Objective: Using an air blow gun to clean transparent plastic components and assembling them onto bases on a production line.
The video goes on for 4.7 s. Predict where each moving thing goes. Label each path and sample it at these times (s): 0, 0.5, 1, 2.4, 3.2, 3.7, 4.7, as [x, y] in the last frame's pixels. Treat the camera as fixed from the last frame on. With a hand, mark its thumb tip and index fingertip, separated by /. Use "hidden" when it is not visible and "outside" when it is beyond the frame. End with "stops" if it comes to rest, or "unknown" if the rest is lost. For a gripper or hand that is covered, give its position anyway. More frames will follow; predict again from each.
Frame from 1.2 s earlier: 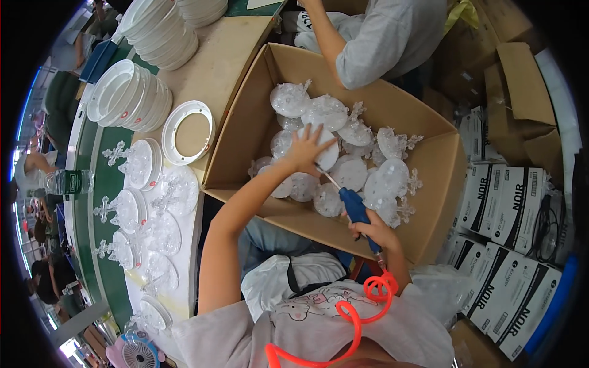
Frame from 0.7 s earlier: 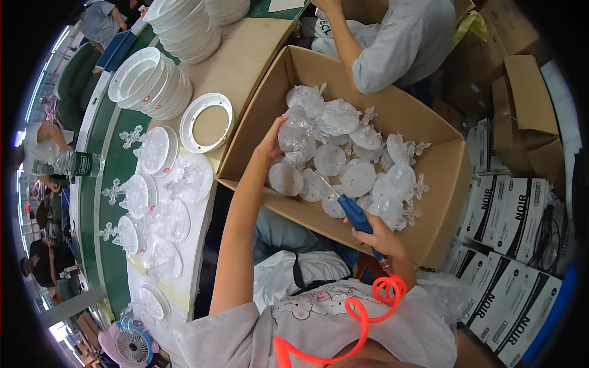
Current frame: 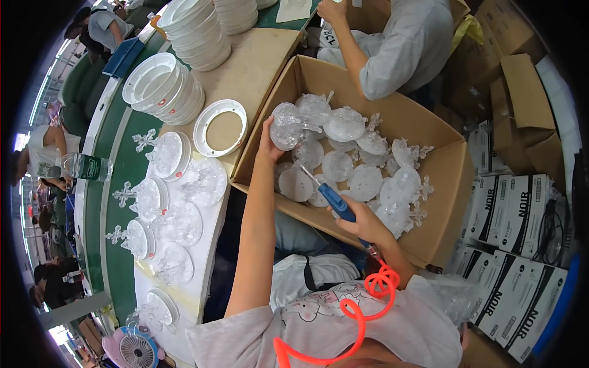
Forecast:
blue air blow gun with red coiled hose: [337, 202] [340, 202] [344, 197] [360, 184] [362, 180] [352, 189] [341, 208]
transparent plastic ornament with round base: [288, 126] [291, 122] [293, 124] [302, 119] [307, 123] [304, 121] [288, 121]
left hand: [270, 115]/[288, 113] [272, 111]/[292, 108] [275, 112]/[293, 109] [310, 134]/[306, 110] [316, 149]/[324, 121] [317, 144]/[318, 117] [269, 111]/[288, 107]
right hand: [339, 221]/[334, 208] [340, 219]/[338, 207] [343, 216]/[338, 204] [356, 202]/[353, 190] [358, 198]/[354, 186] [352, 209]/[347, 197] [346, 224]/[340, 209]

